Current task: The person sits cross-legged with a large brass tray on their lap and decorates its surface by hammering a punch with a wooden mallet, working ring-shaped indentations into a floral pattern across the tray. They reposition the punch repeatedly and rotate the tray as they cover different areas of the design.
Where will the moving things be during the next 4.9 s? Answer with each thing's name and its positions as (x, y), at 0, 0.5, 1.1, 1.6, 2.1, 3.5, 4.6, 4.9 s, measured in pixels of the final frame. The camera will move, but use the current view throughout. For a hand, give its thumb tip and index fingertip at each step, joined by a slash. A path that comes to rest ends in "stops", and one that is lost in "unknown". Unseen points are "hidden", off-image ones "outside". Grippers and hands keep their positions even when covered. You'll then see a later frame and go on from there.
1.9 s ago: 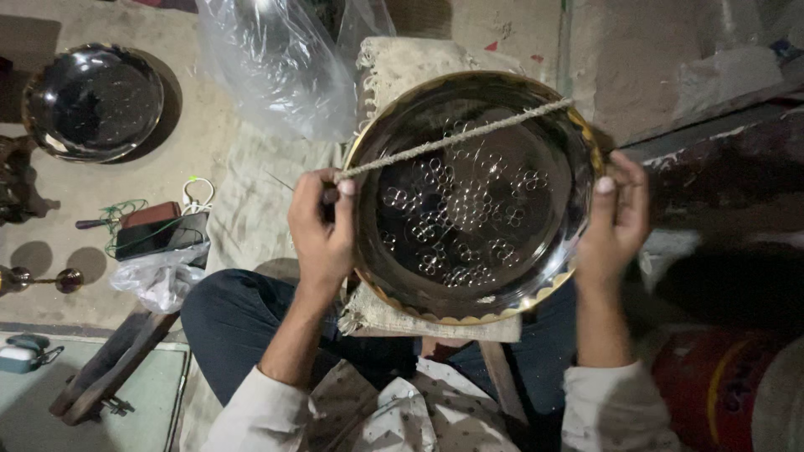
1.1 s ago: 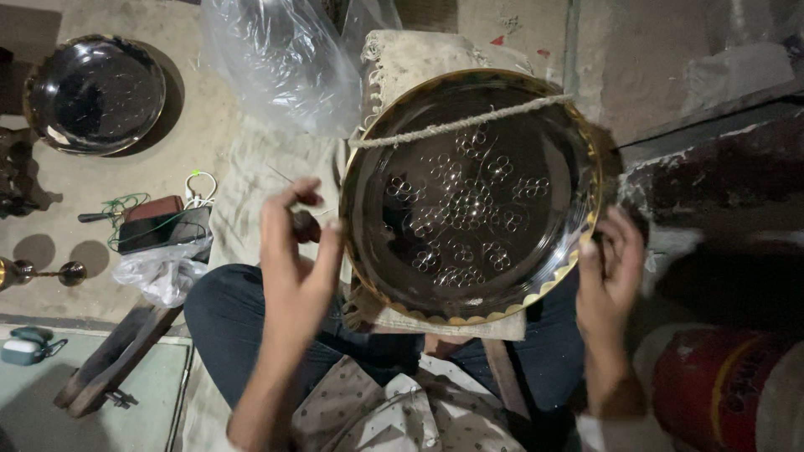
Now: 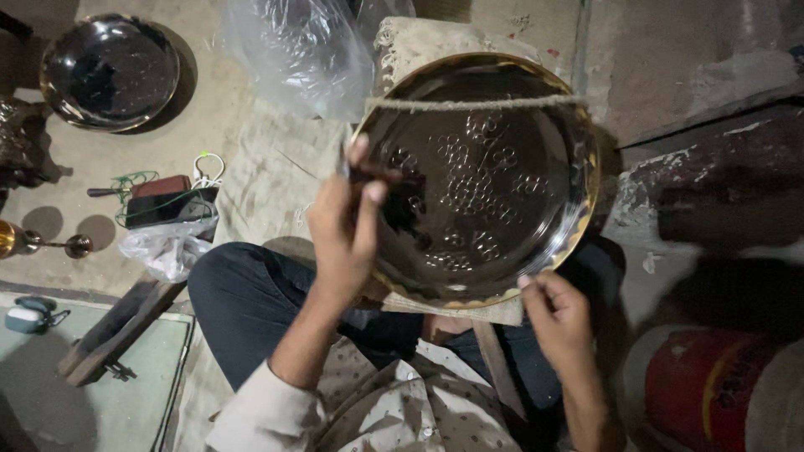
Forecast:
small metal punch: (374, 176) (416, 185) (407, 198) (409, 221) (417, 207) (450, 198) (499, 219) (501, 221)
flat wooden mallet: (499, 372) (499, 372) (715, 331) (511, 184) (506, 152) (588, 158) (716, 207) (703, 232)
left hand: (376, 183)/(362, 136) (440, 211)/(415, 179) (439, 209)/(402, 187) (430, 219)/(394, 195) (447, 217)/(415, 194) (466, 226)/(452, 184) (486, 246)/(502, 201) (487, 246)/(508, 203)
right hand: (522, 284)/(520, 294) (521, 388)/(520, 362) (635, 363)/(675, 338) (614, 209)/(587, 149) (639, 188)/(589, 124) (648, 201)/(632, 158) (646, 293)/(672, 270) (648, 293)/(676, 267)

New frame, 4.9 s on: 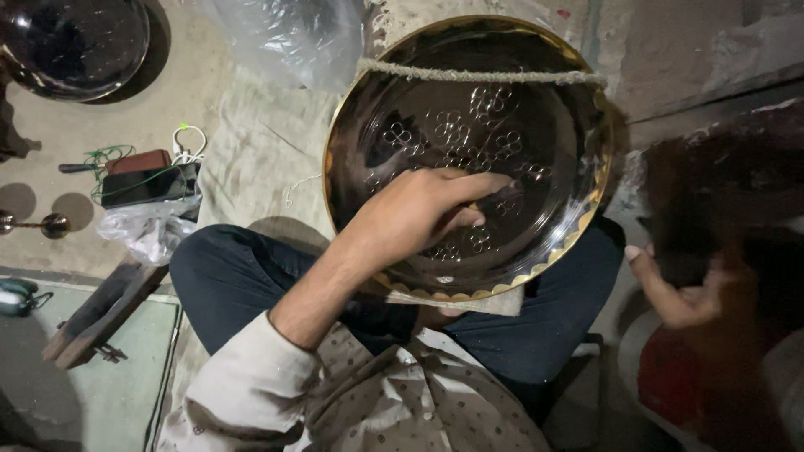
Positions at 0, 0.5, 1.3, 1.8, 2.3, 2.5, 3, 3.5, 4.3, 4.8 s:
small metal punch: (500, 196) (473, 175) (489, 176) (502, 184) (478, 136) (516, 184) (524, 227) (522, 217) (529, 205) (525, 187)
flat wooden mallet: (703, 207) (641, 225) (596, 192) (685, 201) (635, 250) (611, 276) (644, 305) (648, 286) (657, 272) (616, 216)
left hand: (484, 222)/(507, 178) (476, 210)/(472, 158) (483, 215)/(491, 165) (486, 217)/(498, 168) (490, 188)/(492, 115) (490, 222)/(519, 180) (490, 237)/(536, 218) (488, 227)/(529, 201) (495, 224)/(535, 193) (496, 208)/(526, 175)
right hand: (643, 267)/(673, 242) (615, 287)/(655, 240) (638, 245)/(640, 205) (636, 264)/(654, 236) (595, 334)/(633, 278) (567, 346)/(604, 310) (549, 332)/(605, 308) (570, 319)/(618, 290) (565, 310)/(610, 284) (602, 273)/(645, 238)

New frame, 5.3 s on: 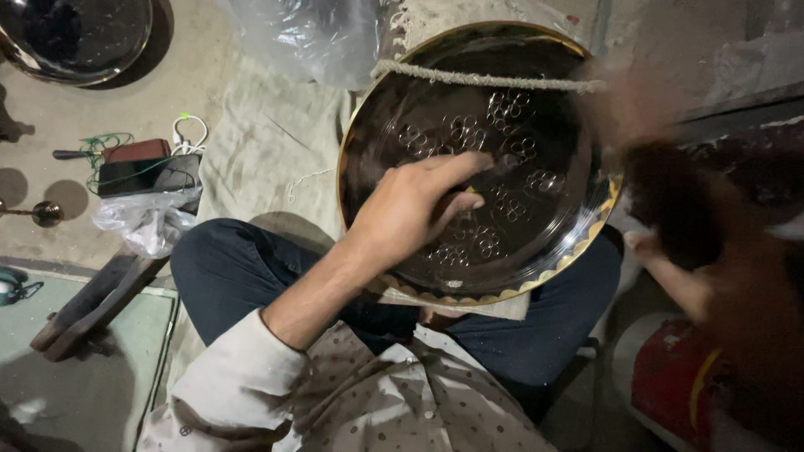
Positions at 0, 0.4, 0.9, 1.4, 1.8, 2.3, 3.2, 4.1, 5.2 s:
small metal punch: (495, 169) (506, 179) (435, 176) (433, 189) (504, 177) (520, 209) (517, 197) (421, 182) (499, 183)
flat wooden mallet: (653, 163) (647, 178) (565, 179) (565, 159) (635, 178) (599, 253) (593, 238) (579, 134) (614, 209)
left hand: (479, 200)/(486, 158) (482, 209)/(497, 168) (461, 190)/(431, 154) (463, 195)/(449, 158) (484, 208)/(501, 159) (497, 221)/(541, 197) (490, 214)/(525, 183) (450, 198)/(418, 164) (487, 214)/(506, 163)
right hand: (631, 258)/(651, 198) (631, 262)/(656, 203) (646, 252)/(638, 176) (658, 205)/(639, 161) (651, 248)/(668, 215) (588, 311)/(629, 275) (586, 291)/(634, 260) (634, 205)/(612, 142) (638, 282)/(647, 224)

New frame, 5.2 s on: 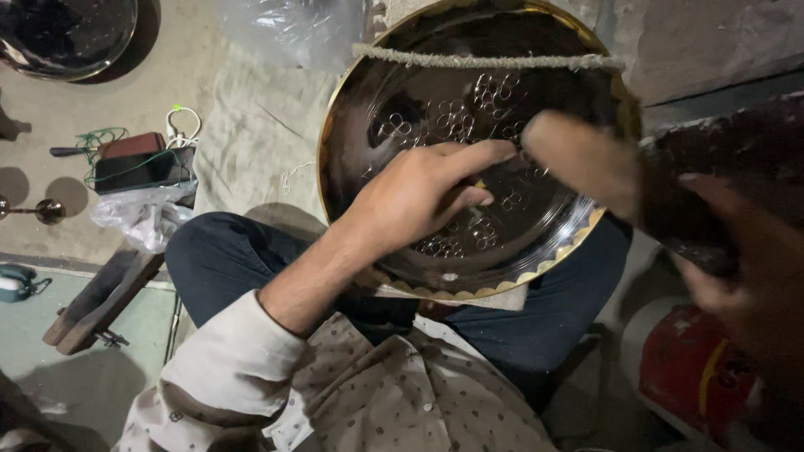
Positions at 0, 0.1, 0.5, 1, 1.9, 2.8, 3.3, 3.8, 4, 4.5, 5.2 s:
small metal punch: (505, 166) (516, 168) (526, 218) (529, 224) (516, 180) (433, 179) (444, 174) (490, 179) (512, 183) (519, 219) (431, 164)
flat wooden mallet: (628, 188) (717, 181) (608, 267) (582, 295) (612, 239) (709, 111) (601, 112) (626, 185) (632, 207) (588, 268) (575, 97)
left hand: (494, 198)/(513, 144) (489, 205)/(516, 152) (492, 212)/(548, 204) (493, 234)/(544, 213) (492, 203)/(509, 174) (461, 203)/(432, 164) (465, 202)/(441, 162) (483, 213)/(497, 164) (492, 218)/(515, 172) (486, 231)/(530, 210) (451, 192)/(429, 148)
right hand: (652, 264)/(663, 203) (650, 259)/(680, 216) (587, 304)/(619, 298) (536, 339)/(578, 316) (587, 291)/(628, 251) (650, 185)/(640, 126) (666, 196)/(655, 160) (671, 235)/(671, 191) (671, 273)/(675, 221) (572, 321)/(612, 284) (589, 189)/(616, 137)

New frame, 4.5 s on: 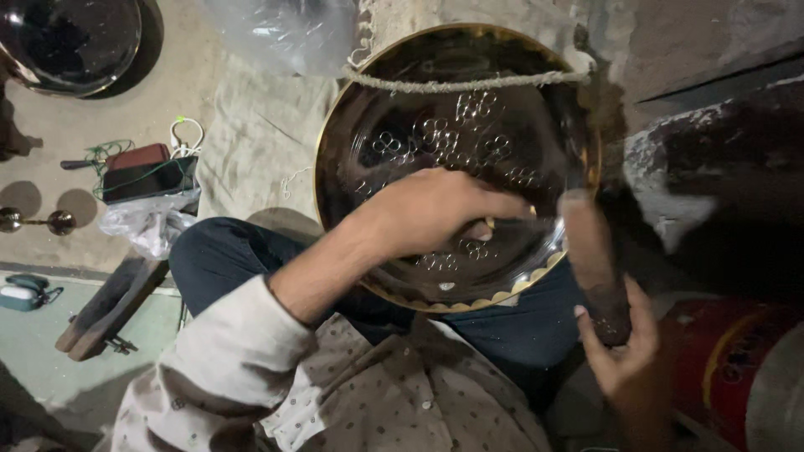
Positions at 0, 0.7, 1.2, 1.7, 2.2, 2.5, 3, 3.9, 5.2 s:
small metal punch: (521, 220) (432, 168) (423, 172) (415, 189) (444, 186) (498, 181) (527, 207) (475, 169) (473, 161)
flat wooden mallet: (594, 267) (574, 96) (521, 105) (497, 127) (575, 138) (704, 106) (646, 226) (650, 144) (656, 161)
left hand: (489, 232)/(532, 210) (453, 194)/(429, 152) (453, 190)/(423, 157) (456, 197)/(421, 171) (474, 205)/(457, 157) (485, 212)/(493, 168) (494, 225)/(537, 193) (480, 208)/(468, 161) (493, 204)/(480, 145)
right hand: (580, 321)/(620, 283) (592, 188)/(617, 135) (623, 140)/(596, 95) (644, 150)/(600, 97) (652, 161)/(636, 101) (665, 205)/(680, 162) (635, 279)/(660, 252) (647, 212)/(664, 194) (658, 239)/(697, 197)

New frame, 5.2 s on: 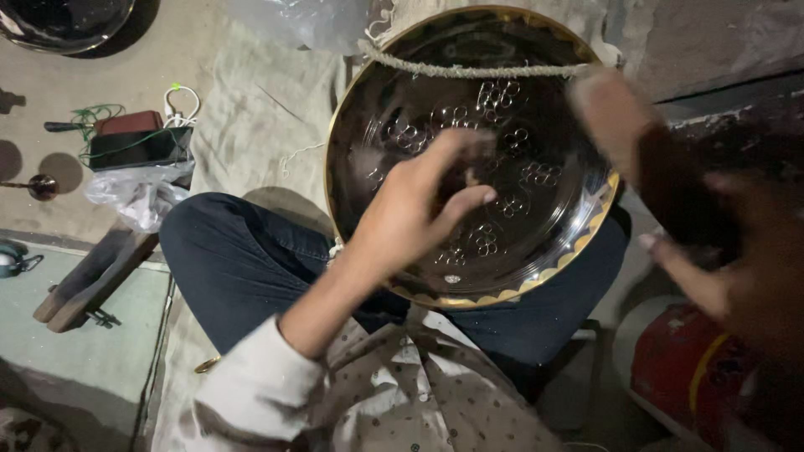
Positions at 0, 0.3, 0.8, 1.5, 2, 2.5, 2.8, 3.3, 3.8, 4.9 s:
small metal punch: (475, 153) (515, 166) (521, 165) (469, 164) (483, 178) (480, 182) (455, 162) (494, 159) (482, 160) (493, 171)
flat wooden mallet: (653, 166) (617, 200) (694, 164) (629, 125) (580, 193) (595, 181) (636, 177) (622, 190) (663, 151) (624, 262)
left hand: (491, 198)/(483, 137) (496, 202)/(515, 151) (496, 200)/(515, 153) (475, 198)/(464, 155) (479, 220)/(477, 173) (479, 218)/(480, 172) (472, 196)/(462, 145) (487, 201)/(488, 147) (485, 203)/(475, 149) (485, 211)/(497, 158)
right hand: (648, 243)/(689, 204) (618, 273)/(650, 233) (643, 237)/(674, 211) (669, 211)/(669, 168) (640, 245)/(661, 213) (643, 233)/(668, 181) (656, 246)/(680, 209) (646, 253)/(672, 205) (652, 214)/(676, 184) (569, 306)/(625, 274)

